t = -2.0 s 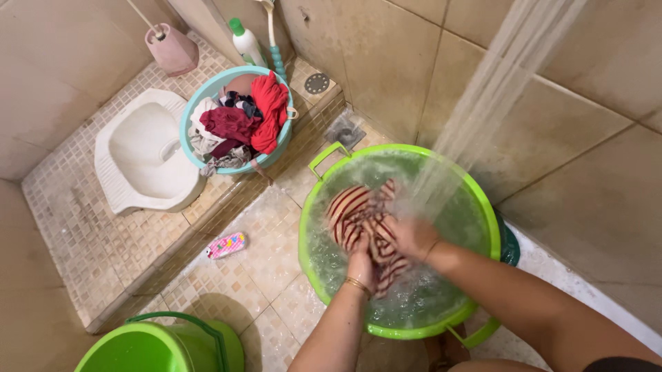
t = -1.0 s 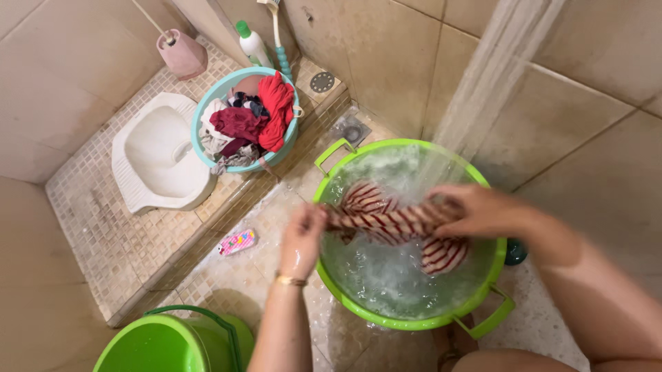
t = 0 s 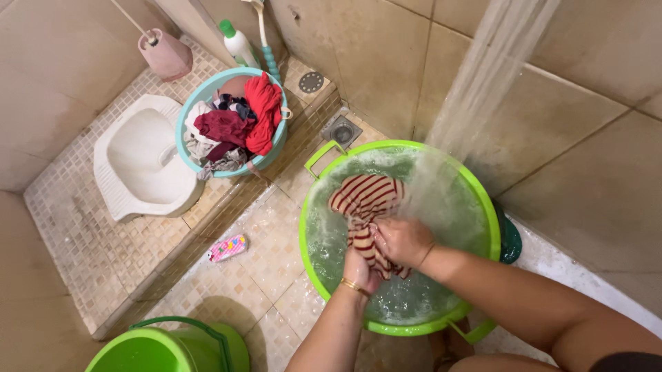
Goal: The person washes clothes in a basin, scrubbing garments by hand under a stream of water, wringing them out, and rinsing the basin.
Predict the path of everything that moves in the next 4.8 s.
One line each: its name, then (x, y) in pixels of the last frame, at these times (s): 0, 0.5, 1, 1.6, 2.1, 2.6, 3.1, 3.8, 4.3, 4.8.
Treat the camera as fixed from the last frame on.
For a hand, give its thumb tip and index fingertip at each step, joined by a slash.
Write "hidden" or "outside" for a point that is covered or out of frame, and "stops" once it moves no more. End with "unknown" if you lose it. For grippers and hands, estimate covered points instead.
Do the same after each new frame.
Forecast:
red and beige striped garment: (368, 215) (403, 244) (447, 179) (404, 240) (373, 235) (323, 244) (288, 302) (254, 319) (252, 309) (238, 331)
left hand: (363, 237)/(378, 241) (347, 263)/(347, 273) (363, 279)/(357, 281) (362, 284)/(352, 276) (401, 285)/(343, 217) (288, 297)/(275, 221) (214, 315)/(227, 242) (220, 275)/(229, 261) (228, 282)/(219, 265) (153, 329)/(183, 267)
right hand: (374, 235)/(377, 232) (396, 254)/(404, 250) (522, 102)/(533, 90) (411, 234)/(410, 230) (386, 220)/(390, 213) (418, 167)/(401, 156) (294, 268)/(269, 294) (267, 332)/(256, 333) (268, 338)/(264, 309) (280, 267)/(250, 295)

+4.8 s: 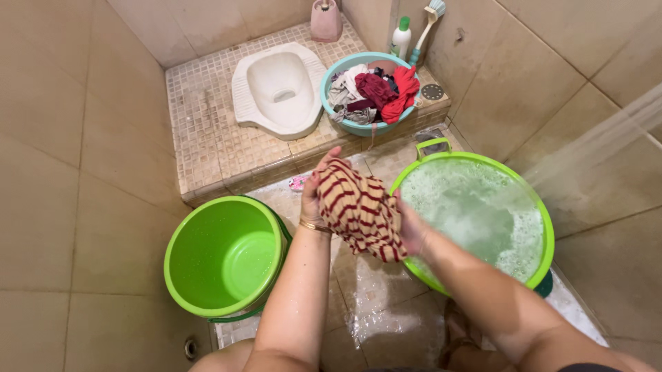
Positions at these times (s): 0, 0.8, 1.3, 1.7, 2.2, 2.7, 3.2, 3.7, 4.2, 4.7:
red and beige striped garment: (359, 210) (358, 223) (365, 201) (412, 33) (389, 63) (396, 69) stops
green basin with two handles: (471, 227) (471, 227) (471, 227) (471, 227) (471, 227) (470, 226) (470, 236) (467, 237) (456, 231) (448, 225)
left hand: (317, 174)/(339, 148) (347, 179)/(342, 176) (336, 183)/(333, 180) (358, 191)/(360, 188) (365, 187)/(366, 185) (403, 214)/(381, 194) (398, 228)/(384, 195) (377, 240)/(368, 218) (365, 243)/(354, 225) (365, 240)/(349, 218)
right hand: (404, 182)/(353, 200) (345, 248)/(343, 233) (367, 221)/(371, 197) (408, 73)/(433, 34) (397, 105)/(396, 64) (510, 218)/(521, 211) (542, 236)/(549, 236) (543, 238)/(549, 240) (529, 222)/(530, 224) (515, 214)/(516, 214)

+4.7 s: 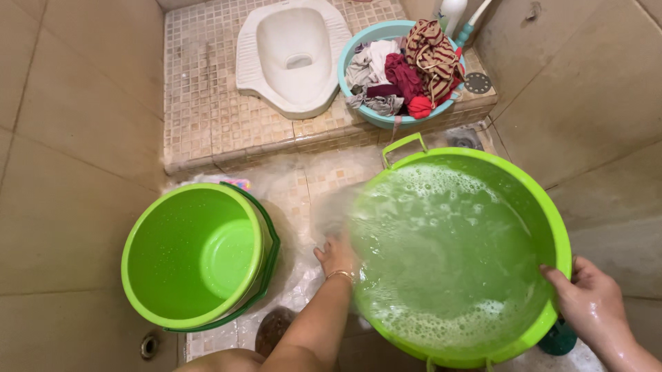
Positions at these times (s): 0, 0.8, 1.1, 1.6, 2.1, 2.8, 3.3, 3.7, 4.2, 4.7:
green basin with two handles: (458, 256) (440, 251) (433, 249) (420, 249) (456, 258) (497, 248) (501, 240) (505, 245) (485, 259) (483, 261)
left hand: (358, 254)/(345, 225) (347, 252)/(342, 240) (347, 251)/(337, 236) (342, 255)/(343, 260) (379, 278)/(376, 274) (425, 263)/(429, 245) (431, 258)/(417, 234) (404, 245)/(385, 225) (386, 233)/(376, 215) (390, 235)/(383, 212)
right hand: (547, 269)/(547, 267) (518, 256)/(519, 255) (505, 252)/(507, 252) (467, 252)/(474, 254) (482, 279)/(495, 277) (489, 314)/(500, 318) (481, 322)/(491, 327) (571, 284)/(580, 283) (586, 278)/(585, 284) (564, 286)/(582, 282)

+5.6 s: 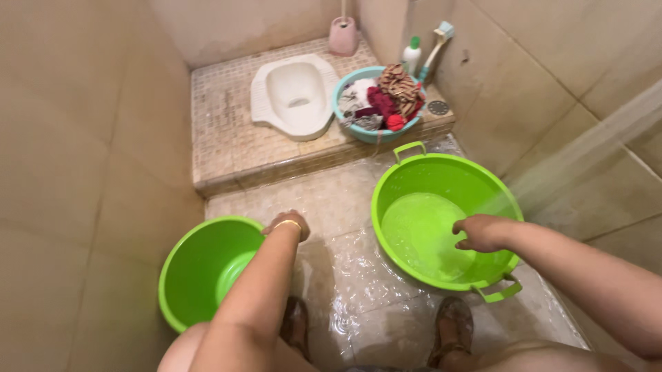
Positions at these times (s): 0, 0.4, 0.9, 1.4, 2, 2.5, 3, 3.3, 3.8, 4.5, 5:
green basin with two handles: (446, 221) (457, 219) (455, 223) (457, 224) (456, 224) (456, 222) (450, 222) (462, 236) (441, 227) (469, 231) (460, 234)
green bucket with dark green handle: (215, 273) (227, 268) (239, 249) stops
left hand: (302, 231)/(296, 221) (295, 254)/(269, 225) (301, 254)/(290, 216) (340, 261)/(348, 249) (341, 267)/(352, 262) (342, 273)/(353, 269) (340, 279)/(349, 276) (337, 278)/(344, 277) (329, 279)/(333, 276) (330, 276)/(335, 274) (349, 274)/(371, 254)
right hand: (460, 249)/(457, 234) (404, 279)/(413, 252) (412, 276)/(411, 263) (417, 273)/(413, 262) (416, 270)/(414, 267) (414, 248)/(419, 244) (464, 200)/(468, 209) (504, 186)/(494, 204) (524, 167)/(502, 181) (432, 243)/(443, 234) (421, 282)/(419, 278)

